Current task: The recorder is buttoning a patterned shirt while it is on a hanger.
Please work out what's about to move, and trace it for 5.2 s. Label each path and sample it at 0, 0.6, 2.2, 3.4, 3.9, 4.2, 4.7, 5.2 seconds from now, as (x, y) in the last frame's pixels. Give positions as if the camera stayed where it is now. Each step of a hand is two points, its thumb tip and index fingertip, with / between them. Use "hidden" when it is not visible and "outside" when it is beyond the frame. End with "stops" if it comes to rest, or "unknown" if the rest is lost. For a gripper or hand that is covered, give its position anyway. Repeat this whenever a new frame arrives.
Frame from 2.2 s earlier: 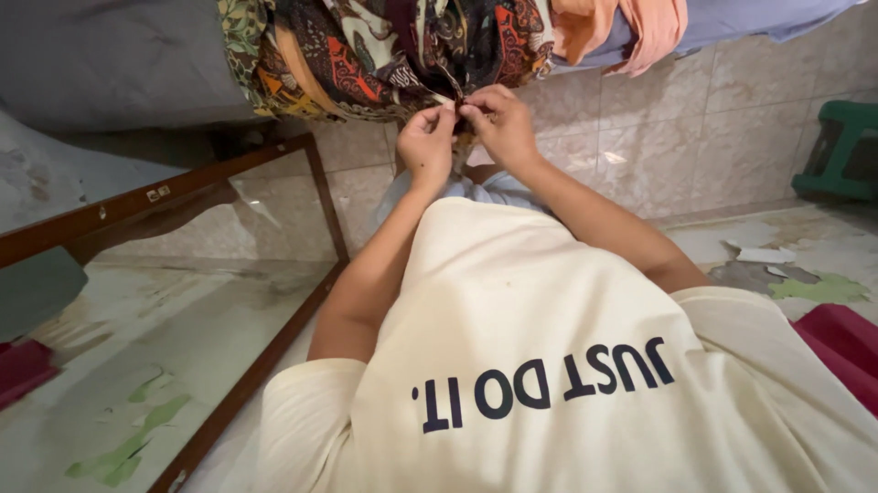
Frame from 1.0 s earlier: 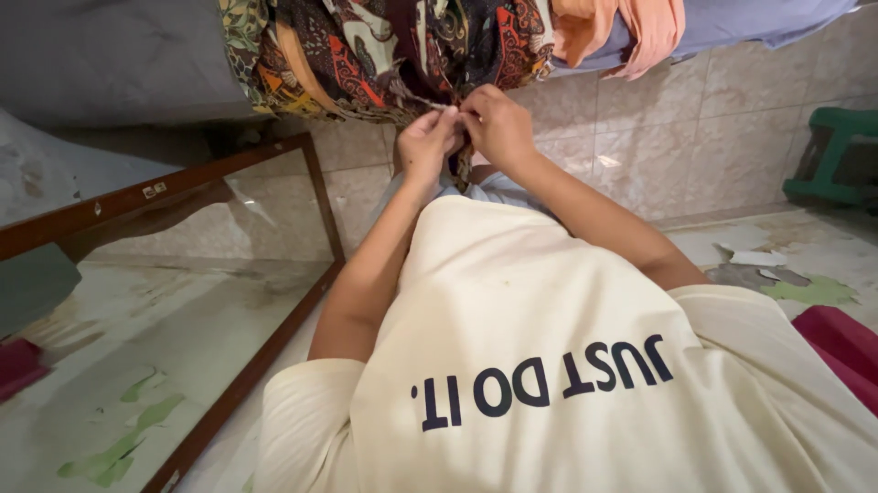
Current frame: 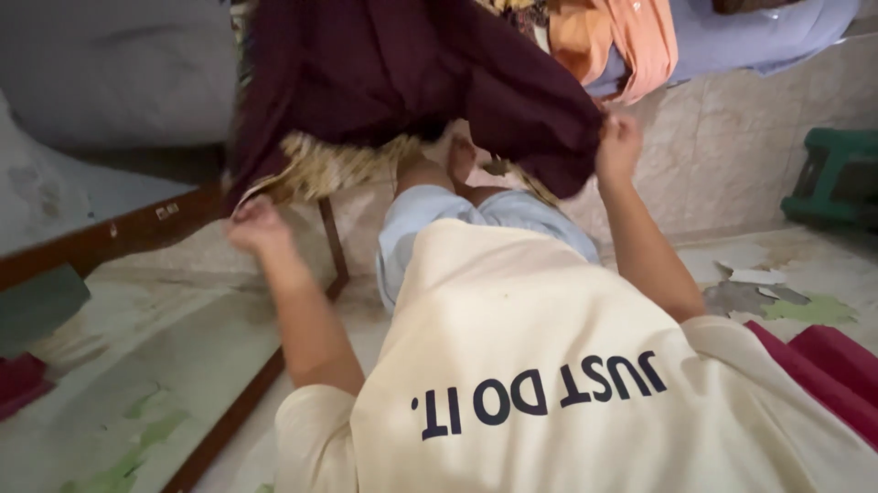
patterned batik shirt with maroon lining: (405, 85) outside outside (416, 277) (569, 269) (731, 258) outside outside
pink clothes hanger: hidden outside hidden (521, 240) (715, 347) (851, 320) outside hidden
left hand: (227, 210)/(235, 208) (264, 33)/(208, 23) outside (429, 212)/(402, 207) (723, 328)/(784, 353) outside outside outside
right hand: (608, 117)/(602, 123) outside unknown

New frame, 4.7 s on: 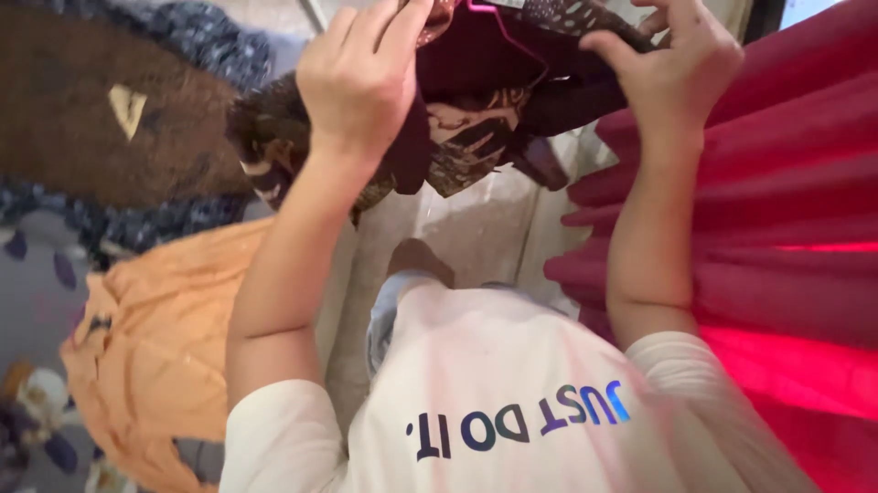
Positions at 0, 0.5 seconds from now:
patterned batik shirt with maroon lining: (460, 110) outside
left hand: (403, 31)/outside outside
right hand: (601, 27)/(641, 7) outside

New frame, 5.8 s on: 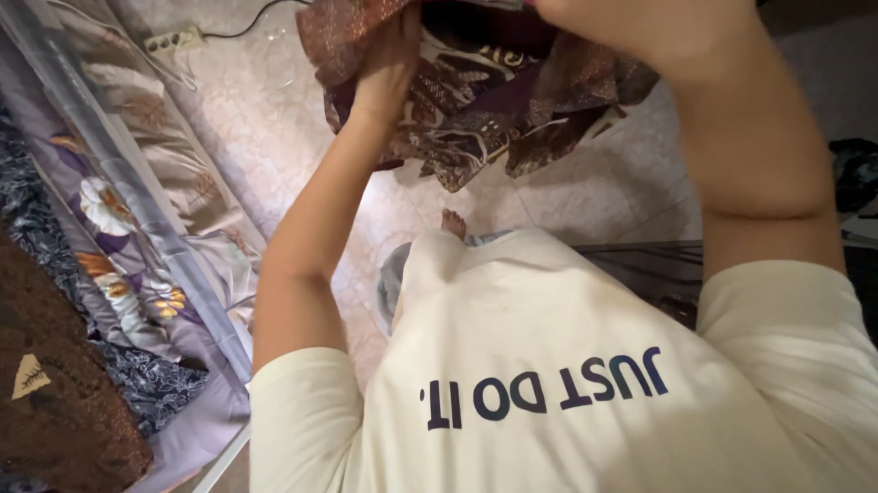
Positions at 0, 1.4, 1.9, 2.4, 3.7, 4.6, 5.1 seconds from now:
patterned batik shirt with maroon lining: (487, 89) (396, 195) (232, 419) (53, 464) (115, 370) (133, 354) (115, 364)
pink clothes hanger: hidden (361, 185) (158, 480) hidden hidden hidden hidden
left hand: (397, 45)/(398, 16) (411, 233)/(396, 228) (245, 376)/(225, 387) outside (138, 369)/(145, 367) (138, 364)/(144, 365) (116, 361)/(111, 363)

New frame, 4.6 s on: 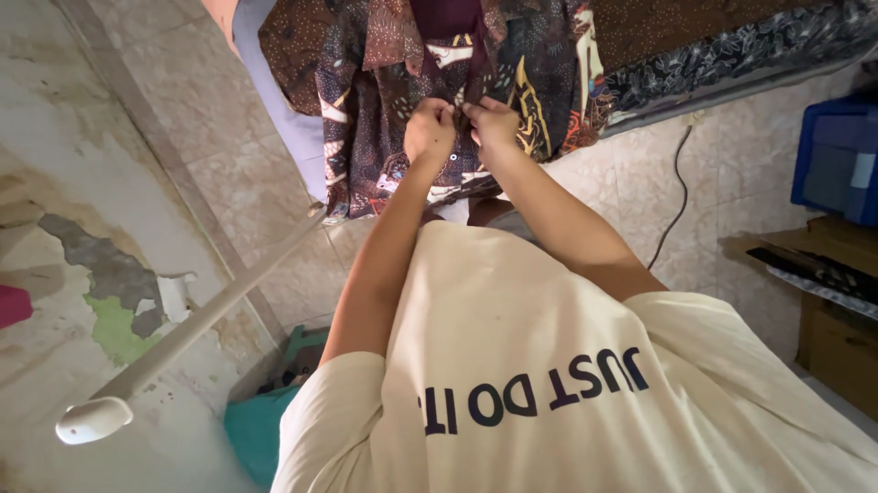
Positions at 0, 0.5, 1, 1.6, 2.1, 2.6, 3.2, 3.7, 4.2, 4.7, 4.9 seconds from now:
left hand: (449, 108)/(444, 107) (469, 114)/(467, 100) (470, 106)/(468, 92) (462, 106)/(444, 82) (460, 96)/(461, 91) (463, 103)/(469, 91) (448, 104)/(446, 103) (456, 97)/(458, 99) (454, 96)/(456, 96) stops
right hand: (467, 106)/(478, 100) (490, 94)/(484, 96) (488, 96)/(486, 101) (478, 105)/(478, 110) (479, 105)/(483, 107) (475, 99)/(480, 85) (475, 97)/(483, 94) (465, 102)/(470, 98) stops

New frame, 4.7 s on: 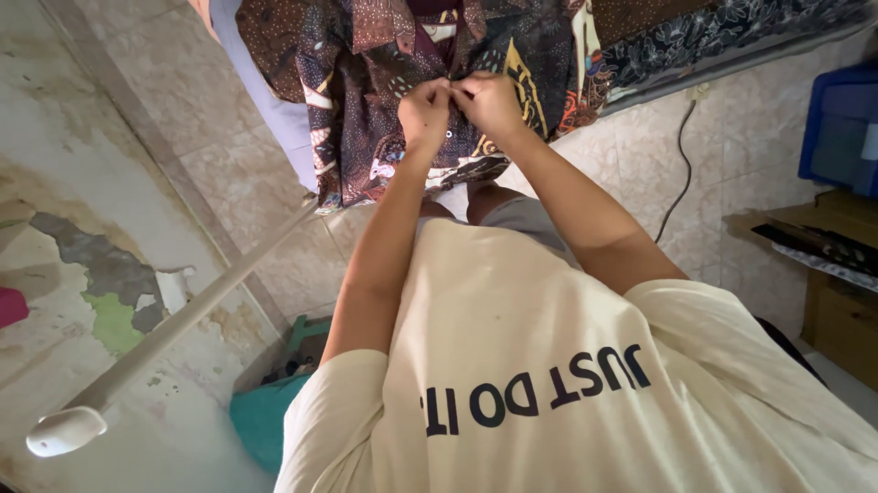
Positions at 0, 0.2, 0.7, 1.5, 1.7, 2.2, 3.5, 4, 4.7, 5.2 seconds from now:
patterned batik shirt with maroon lining: (449, 73) (451, 73) (447, 74) (449, 71) (447, 73) (443, 70) (445, 61) (449, 79) (453, 91) (453, 90)
left hand: (444, 84)/(443, 82) (442, 81)/(440, 79) (442, 85)/(424, 79) (433, 77)/(419, 65) (406, 10)/outside (436, 38)/(425, 30) unknown
right hand: (451, 89)/(453, 85) (456, 86)/(454, 81) (458, 77)/(450, 79) (461, 68)/(464, 74) outside (465, 43)/outside (448, 108)/(465, 93) (459, 148)/(472, 137) (493, 153)/(490, 148) (490, 142)/(483, 147)

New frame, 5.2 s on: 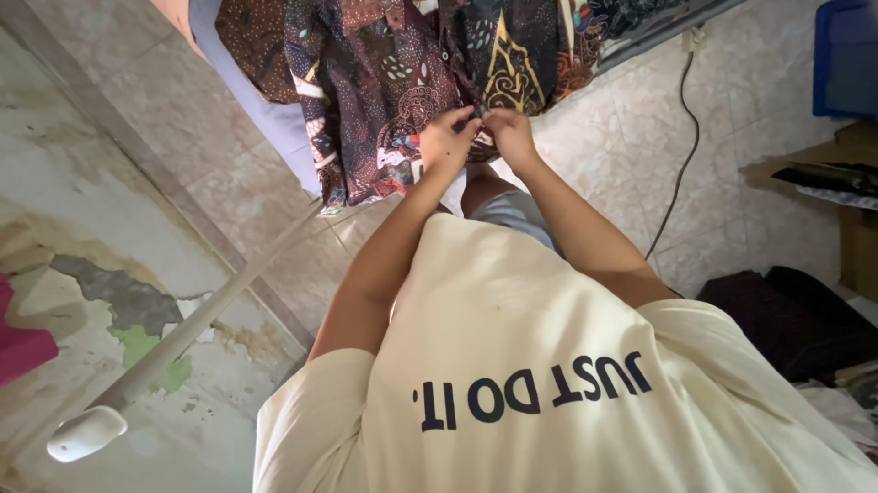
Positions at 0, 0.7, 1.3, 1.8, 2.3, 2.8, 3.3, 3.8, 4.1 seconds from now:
left hand: (477, 120)/(468, 108) (459, 118)/(463, 118) (458, 131)/(452, 118) (447, 116)/(448, 115) (451, 116)/(451, 113) (447, 117)/(437, 112) (444, 119)/(428, 115) (459, 157)/(459, 143) (468, 147)/(464, 141)
right hand: (485, 115)/(478, 121) (496, 110)/(495, 117) (468, 111)/(474, 105) (464, 114)/(464, 108) (458, 115)/(458, 113) (458, 116)/(456, 112) (460, 117)/(460, 117) (475, 143)/(478, 138) (471, 137)/(482, 147)

